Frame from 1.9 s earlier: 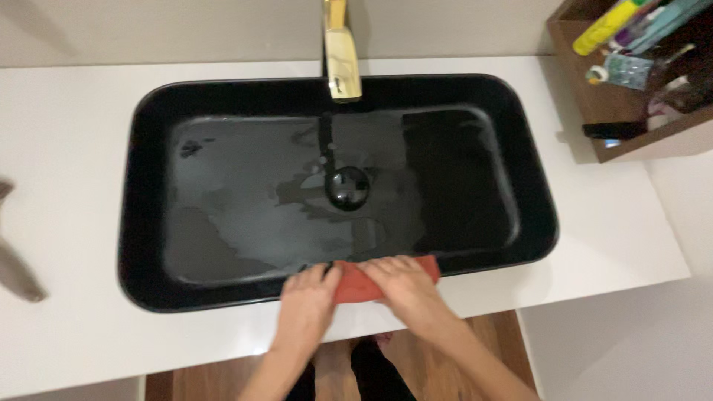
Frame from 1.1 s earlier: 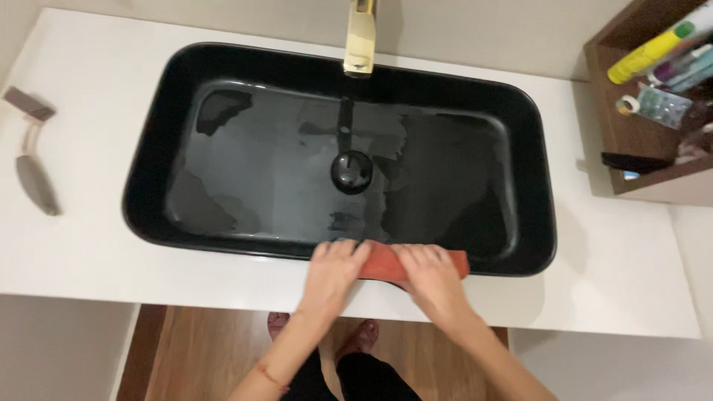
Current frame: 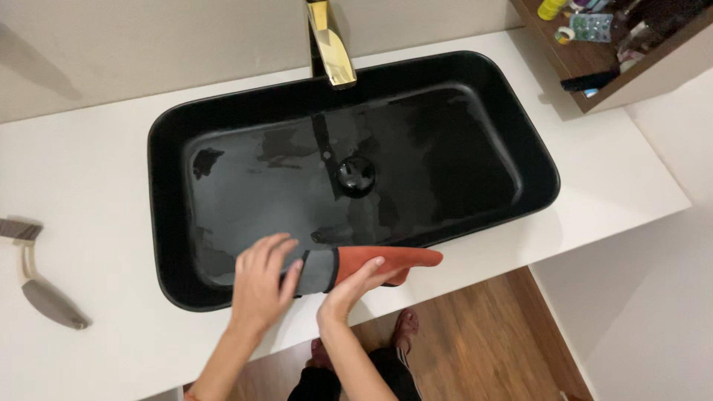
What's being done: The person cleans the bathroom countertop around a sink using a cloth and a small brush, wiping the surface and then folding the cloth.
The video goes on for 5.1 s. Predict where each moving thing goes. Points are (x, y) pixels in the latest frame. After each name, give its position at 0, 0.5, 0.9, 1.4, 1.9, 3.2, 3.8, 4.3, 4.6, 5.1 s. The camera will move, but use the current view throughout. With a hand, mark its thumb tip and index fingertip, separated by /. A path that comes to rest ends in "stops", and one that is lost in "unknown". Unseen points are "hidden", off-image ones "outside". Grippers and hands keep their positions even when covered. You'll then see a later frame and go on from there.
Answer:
red and grey cloth: (359, 265) (293, 292) (385, 262) (518, 197) (491, 118) (448, 107) (437, 98) (473, 125) (469, 137) (484, 103)
left hand: (298, 264)/(290, 243) (323, 229)/(319, 258) (375, 234)/(364, 249) (526, 196)/(506, 194) (492, 171)/(475, 179) (466, 93)/(448, 94) (476, 85)/(448, 97) (465, 92)/(443, 106) (490, 118)/(467, 119) (494, 128)/(478, 129)
right hand: (382, 259)/(399, 266) (303, 285)/(317, 291) (409, 255)/(419, 262) (529, 181)/(541, 167) (484, 126)/(489, 87) (459, 94)/(440, 98) (438, 71)/(415, 82) (478, 104)/(461, 98) (476, 112)/(454, 116) (484, 84)/(478, 76)

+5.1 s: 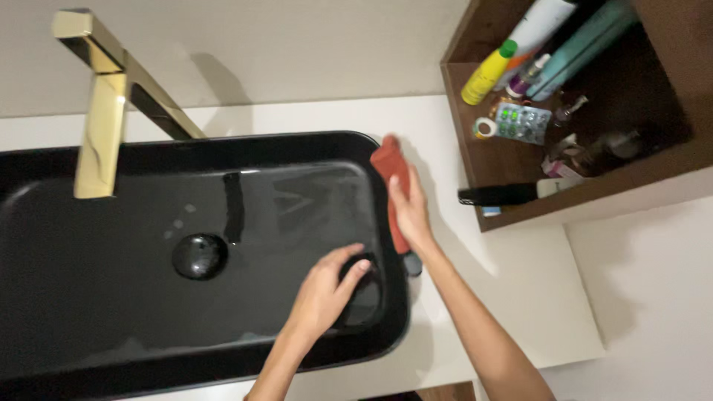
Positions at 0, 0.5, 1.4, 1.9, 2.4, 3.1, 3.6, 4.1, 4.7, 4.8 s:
red and grey cloth: (394, 198) (63, 161) (34, 206) outside outside outside outside stops
left hand: (364, 260)/(359, 245) outside outside outside outside outside outside outside outside outside
right hand: (392, 177)/(395, 158) (6, 203)/outside outside outside outside outside outside outside outside outside

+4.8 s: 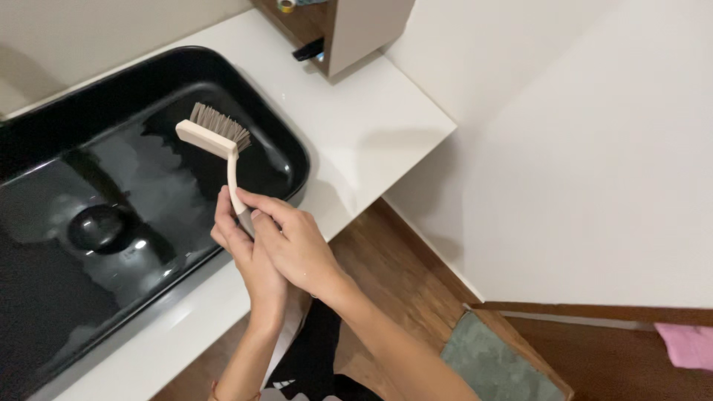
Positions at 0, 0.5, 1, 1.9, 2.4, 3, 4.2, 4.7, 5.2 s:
small scrub brush with grey handle: (235, 196) (321, 142) (339, 159) (342, 129) (342, 129) hidden hidden hidden hidden
left hand: (260, 213)/(224, 190) (338, 156)/(307, 144) (347, 163)/(326, 168) (275, 193)/(237, 166) outside outside outside outside outside
right hand: (258, 216)/(239, 195) (341, 147)/(323, 137) (347, 160)/(338, 159) (284, 181)/(245, 157) (98, 395)/(21, 396) outside outside outside outside

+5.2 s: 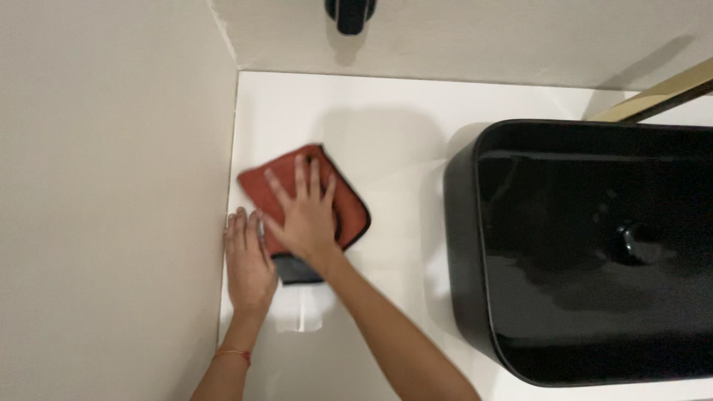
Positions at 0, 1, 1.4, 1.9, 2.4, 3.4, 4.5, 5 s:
red and grey cloth: (303, 209) (277, 155) (349, 132) (348, 142) (351, 195) (304, 145) (284, 138) (367, 250)
left hand: (263, 240)/(252, 213) (248, 259)/(242, 228) (241, 253)/(238, 225) (260, 259)/(251, 229) (233, 263)/(224, 233) (248, 251)/(241, 222) (239, 247)/(232, 217) (246, 244)/(239, 216)
right hand: (259, 213)/(270, 170) (235, 151)/(233, 113) (313, 117)/(324, 85) (310, 110)/(341, 82) (315, 181)/(325, 146) (265, 125)/(278, 91) (241, 147)/(241, 107) (331, 223)/(363, 191)

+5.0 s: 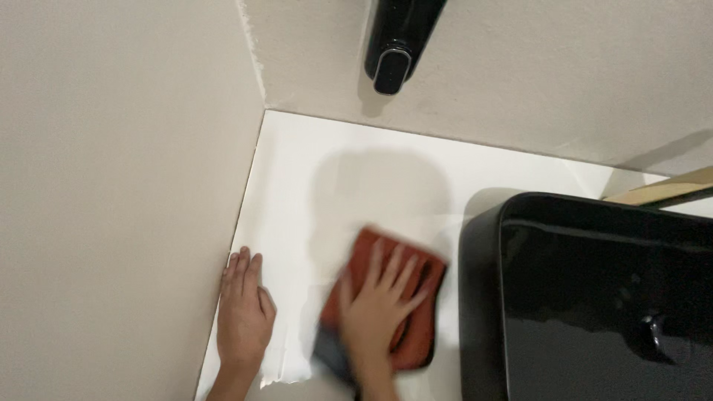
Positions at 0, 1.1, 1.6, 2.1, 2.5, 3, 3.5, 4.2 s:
red and grey cloth: (381, 305) (396, 226) (391, 309) (310, 262) (371, 202) (304, 232) (377, 255) (367, 285)
left hand: (258, 286)/(255, 256) (261, 292)/(256, 263) (256, 292)/(252, 263) (259, 301)/(254, 265) (259, 305)/(253, 275) (248, 287)/(236, 261) (262, 279)/(244, 257) (255, 360)/(252, 344)
right hand: (346, 273)/(382, 243) (358, 197)/(391, 170) (348, 282)/(377, 245) (266, 257)/(280, 215) (334, 178)/(352, 146) (264, 234)/(258, 199) (336, 234)/(349, 201) (320, 268)/(355, 230)

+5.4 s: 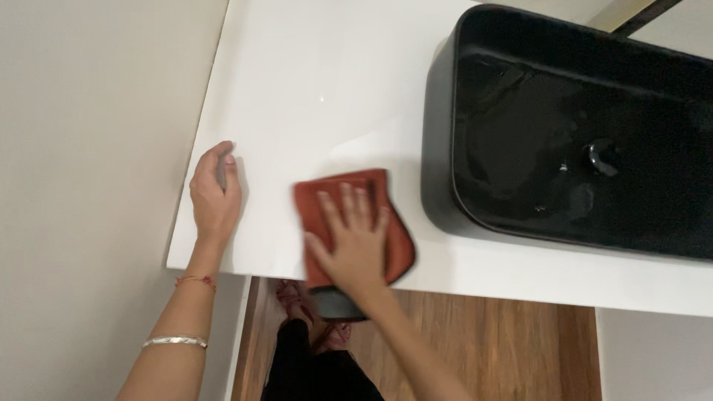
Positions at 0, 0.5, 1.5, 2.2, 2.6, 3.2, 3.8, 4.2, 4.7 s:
red and grey cloth: (352, 238) (286, 227) (284, 293) (245, 264) (389, 280) (360, 190) (367, 185) (281, 243) (305, 279)
left hand: (227, 158)/(229, 148) (225, 173)/(228, 163) (204, 273)/(183, 249) (201, 257)/(193, 236) (234, 207)/(222, 187) (228, 209)/(234, 197) (228, 207)/(232, 197) (210, 211)/(210, 195) (237, 213)/(266, 226)
right hand: (307, 234)/(327, 191) (239, 229)/(253, 184) (244, 310)/(236, 265) (198, 267)/(206, 219) (343, 266)/(368, 225) (309, 185)/(337, 139) (323, 164)/(382, 129) (244, 231)/(257, 192) (292, 237)/(286, 223)

